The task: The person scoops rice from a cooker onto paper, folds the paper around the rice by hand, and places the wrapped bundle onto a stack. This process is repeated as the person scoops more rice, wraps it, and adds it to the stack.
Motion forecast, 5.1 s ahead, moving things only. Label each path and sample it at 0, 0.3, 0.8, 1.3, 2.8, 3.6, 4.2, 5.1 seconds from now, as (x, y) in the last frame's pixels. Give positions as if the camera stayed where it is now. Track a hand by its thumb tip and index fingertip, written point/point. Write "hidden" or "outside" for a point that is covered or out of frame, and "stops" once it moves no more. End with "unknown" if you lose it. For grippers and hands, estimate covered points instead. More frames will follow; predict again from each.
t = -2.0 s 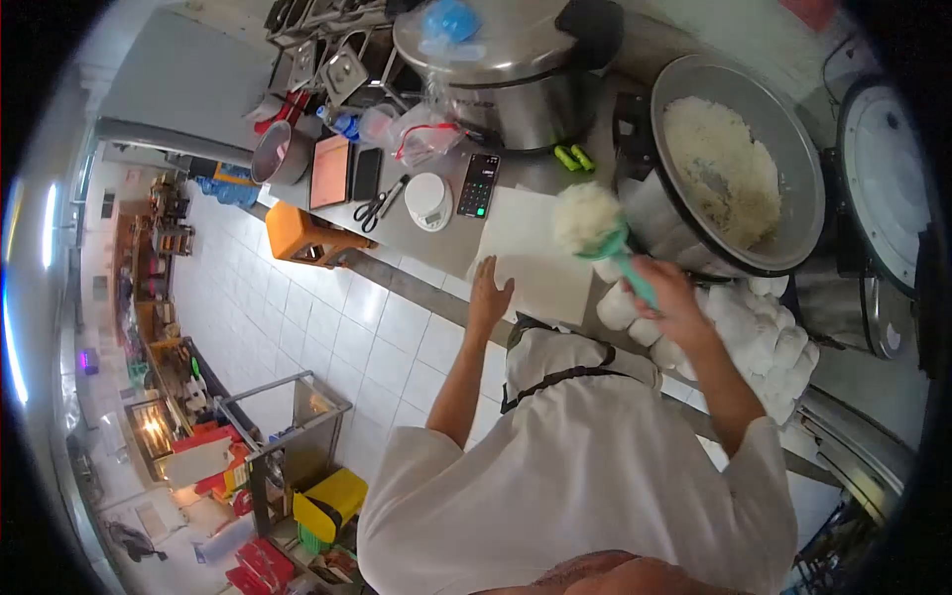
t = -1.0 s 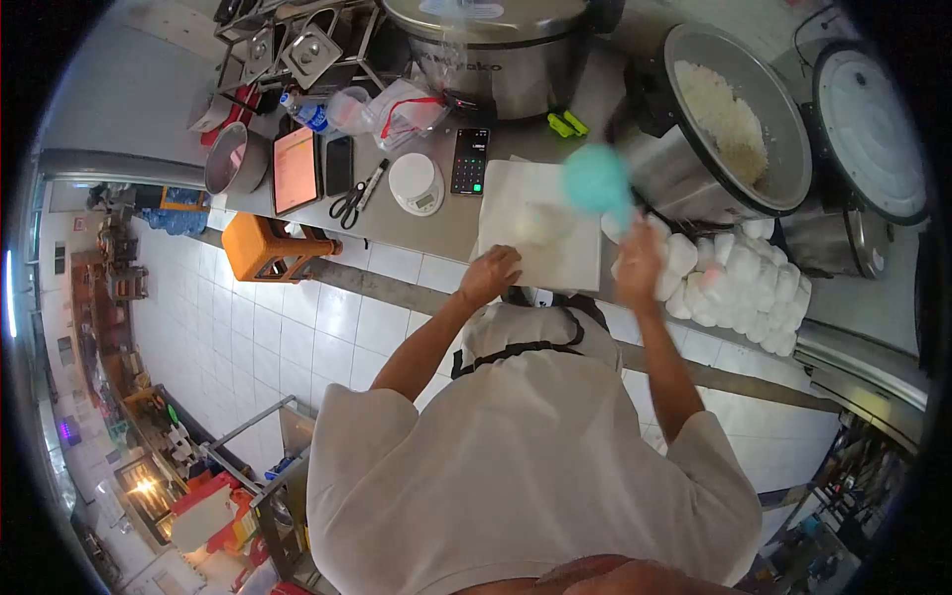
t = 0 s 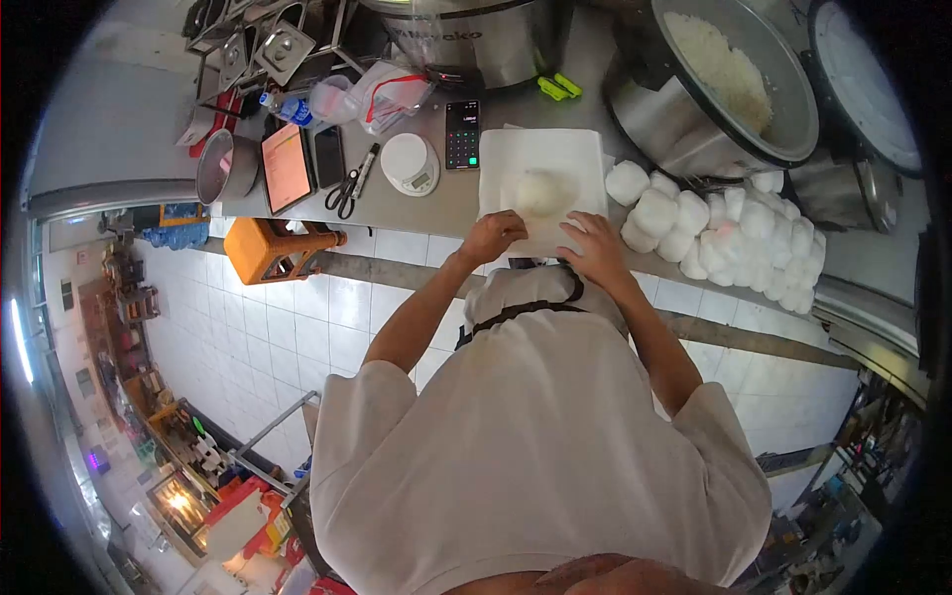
white paper rice wrap: (541, 193) (544, 193) (540, 192) (539, 189) (539, 189) (540, 197) (710, 222) hidden
left hand: (526, 237)/(523, 233) (523, 209)/(516, 203) (498, 205)/(489, 211) (505, 201)/(489, 198) (508, 202)/(511, 191) (521, 191)/(525, 179) (663, 206)/(665, 194) (623, 182)/(602, 140)
right hand: (567, 243)/(566, 225) (571, 215)/(575, 213) (547, 241)/(543, 209) (542, 240)/(539, 201) (569, 197)/(567, 188) (557, 190)/(553, 198) (711, 195)/(693, 194) (840, 135)/(836, 140)

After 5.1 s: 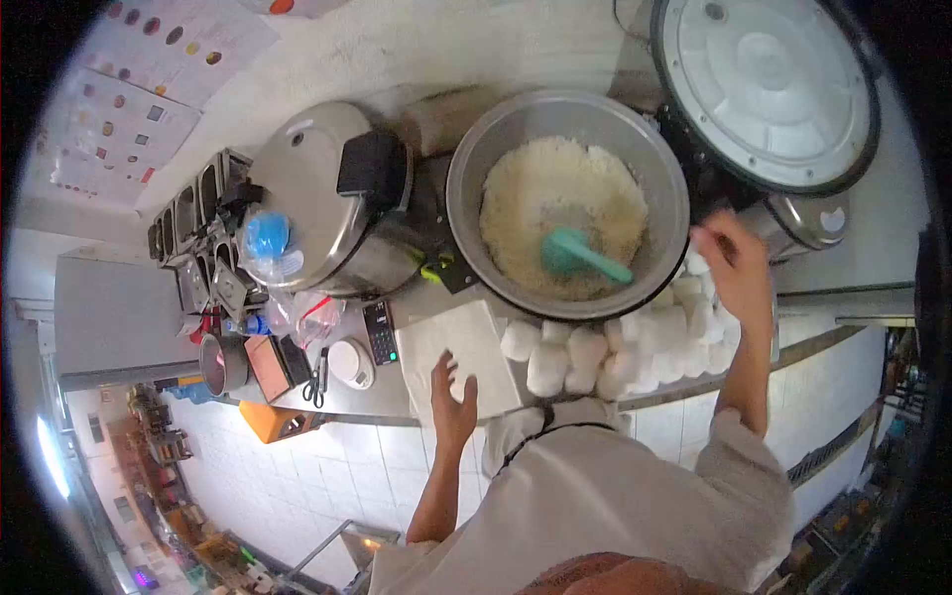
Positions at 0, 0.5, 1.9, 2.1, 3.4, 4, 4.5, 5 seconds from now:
teal plastic rice scoop: (573, 253) (518, 168) (558, 263) (576, 255) (451, 362) (572, 235) stops
left hand: (474, 382)/(449, 353) (491, 308)/(430, 267) (455, 291)/(434, 259) (457, 296)/(430, 262) (440, 412)/(422, 385) (445, 413)/(445, 406) (443, 416)/(441, 411) (423, 404)/(415, 397)
right hand: (695, 236)/(696, 237) (563, 191)/(568, 188) (592, 258)/(598, 250) (613, 250)/(622, 254) (471, 400)/(453, 382) (467, 416)/(451, 394) (468, 423)/(464, 405) (462, 377)/(463, 369)

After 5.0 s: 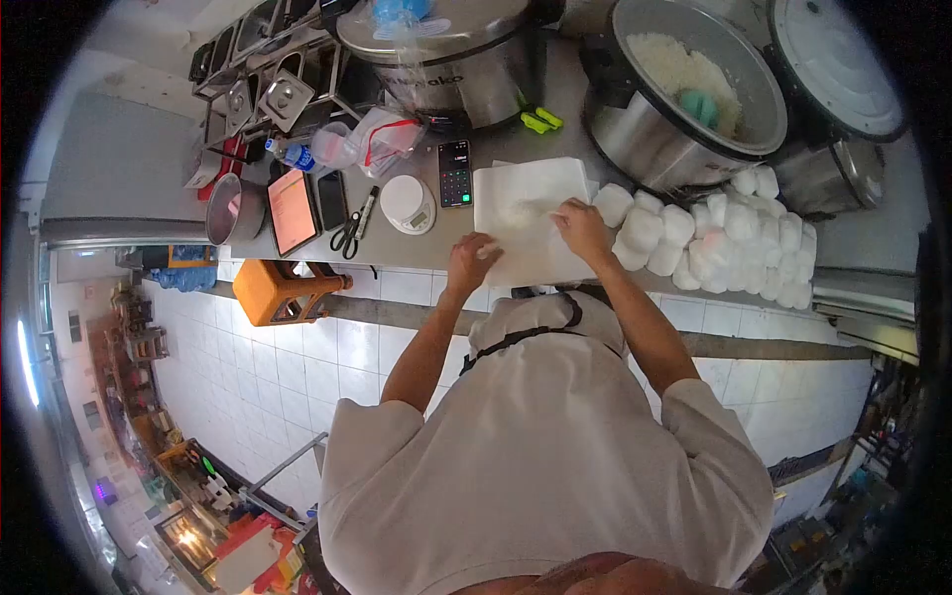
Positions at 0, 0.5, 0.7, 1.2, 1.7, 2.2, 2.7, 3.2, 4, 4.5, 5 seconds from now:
white paper rice wrap: (528, 220) (531, 220) (533, 218) (531, 223) (531, 230) (527, 219) (529, 224) (547, 241) (738, 226) (777, 201) hidden
left hand: (500, 249)/(491, 241) (482, 220)/(482, 235) (502, 234)/(486, 232) (505, 227)/(507, 211) (523, 238)/(524, 215) (493, 245)/(495, 223) (507, 240)/(506, 235) (533, 249)/(543, 236) (731, 225)/(721, 216) (777, 224)/(765, 204) (651, 191)/(646, 173)
right hand: (557, 221)/(559, 214) (531, 267)/(524, 231) (531, 273)/(522, 237) (533, 275)/(524, 238) (544, 268)/(533, 240) (560, 229)/(553, 217) (553, 232)/(549, 220) (559, 214)/(554, 229) (762, 209)/(778, 209) (790, 183)/(793, 192) (713, 98)/(705, 93)

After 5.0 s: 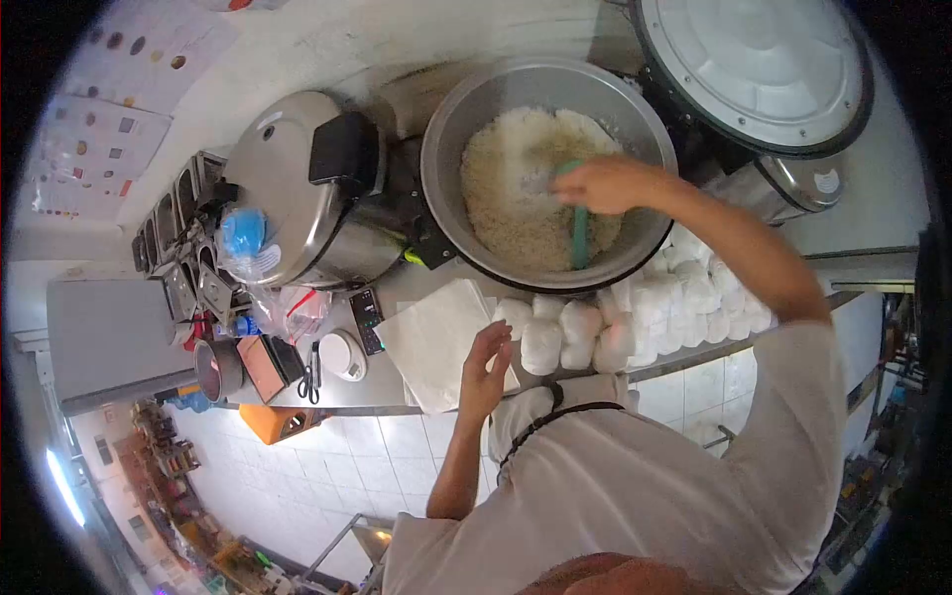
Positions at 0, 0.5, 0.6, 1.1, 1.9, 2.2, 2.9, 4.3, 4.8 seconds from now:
teal plastic rice scoop: (576, 208) (542, 152) (555, 166) (536, 225) (550, 199) (532, 209) (449, 349) (554, 187) (554, 187)
white paper rice wrap: (442, 344) (442, 344) (442, 344) (442, 344) (442, 344) (442, 344) (442, 344) (439, 355) (434, 362)
left hand: (506, 347)/(503, 323) (492, 294)/(421, 266) (494, 293)/(420, 264) (486, 304)/(426, 266) (475, 312)/(424, 264) (461, 360)/(428, 333) (439, 400)/(398, 369) (442, 406)/(438, 399) (439, 402)/(436, 399)
right hand: (566, 201)/(563, 187) (579, 149)/(581, 145) (592, 171)/(594, 165) (574, 208)/(577, 204) (580, 180)/(602, 197) (551, 227)/(560, 253) (472, 377)/(445, 366) (485, 423)/(477, 409) (456, 402)/(453, 393)

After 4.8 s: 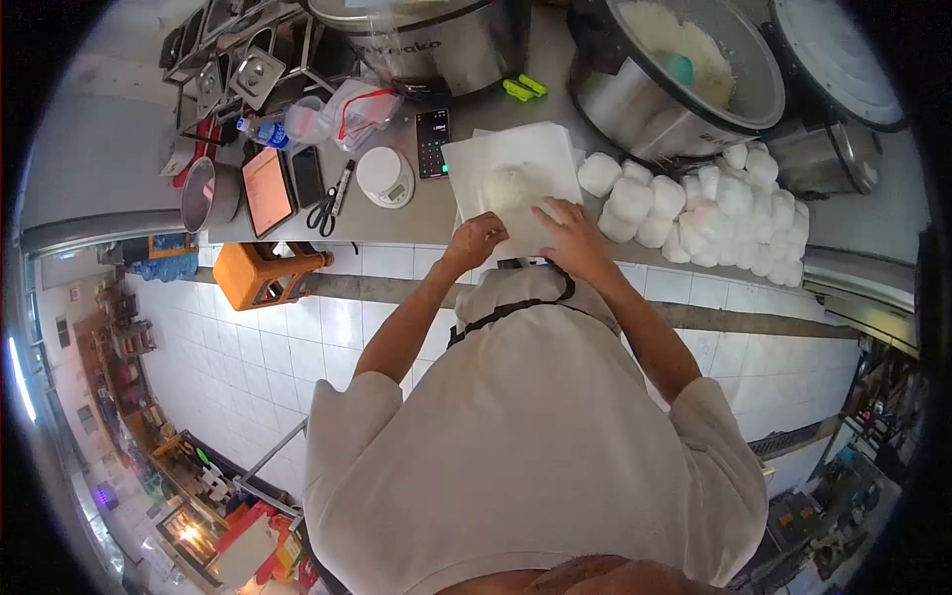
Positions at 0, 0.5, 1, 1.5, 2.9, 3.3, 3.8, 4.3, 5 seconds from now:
left hand: (507, 238)/(502, 235) (468, 214)/(461, 224) (474, 192)/(467, 204) (524, 180)/(524, 174) (541, 217)/(535, 219) (539, 217)/(535, 217) (540, 218)/(529, 217) (525, 219)/(528, 222) (531, 212)/(533, 212)
right hand: (547, 227)/(546, 215) (532, 209)/(532, 194) (514, 233)/(502, 199) (557, 180)/(561, 160) (552, 218)/(555, 223) (552, 213)/(549, 216) (540, 216)/(539, 218) (540, 217)/(538, 216) (539, 215)/(546, 208)

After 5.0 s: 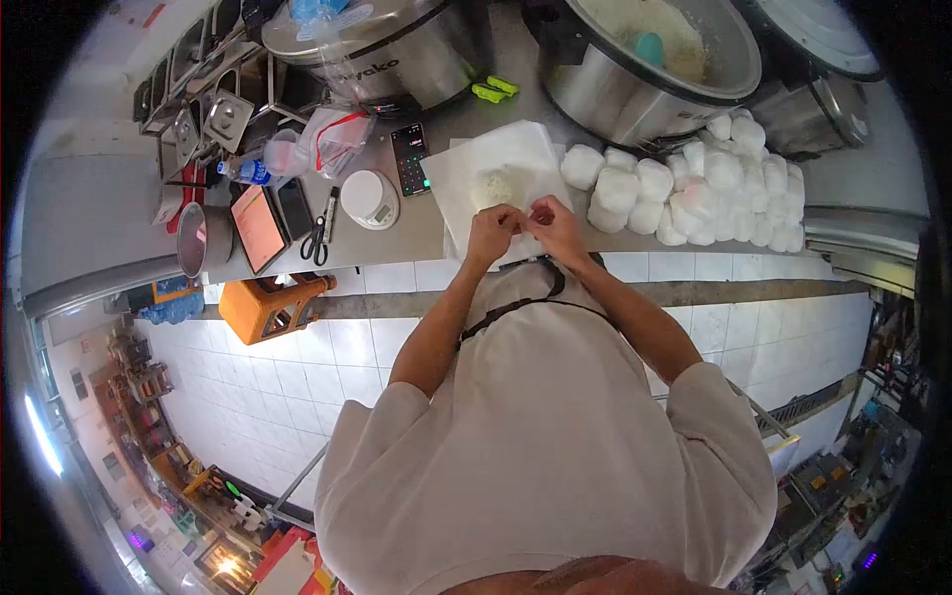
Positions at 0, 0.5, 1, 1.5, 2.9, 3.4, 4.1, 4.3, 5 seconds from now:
white paper rice wrap: (498, 190) (497, 188) (493, 191) (491, 191) (492, 196) (491, 192) (494, 190) (511, 208) (708, 175)
left hand: (516, 216)/(519, 216) (511, 213)/(501, 210) (466, 221)/(458, 227) (445, 211)/(455, 229) (485, 223)/(486, 195) (457, 215)/(458, 198) (470, 203)/(467, 180) (500, 223)/(502, 199) (711, 177)/(700, 161)
right hand: (525, 218)/(531, 209) (526, 197)/(523, 186) (517, 245)/(511, 229) (506, 240)/(491, 206) (516, 205)/(498, 181) (518, 181)/(513, 176) (511, 189)/(514, 196) (521, 179)/(524, 201) (706, 166)/(699, 168)

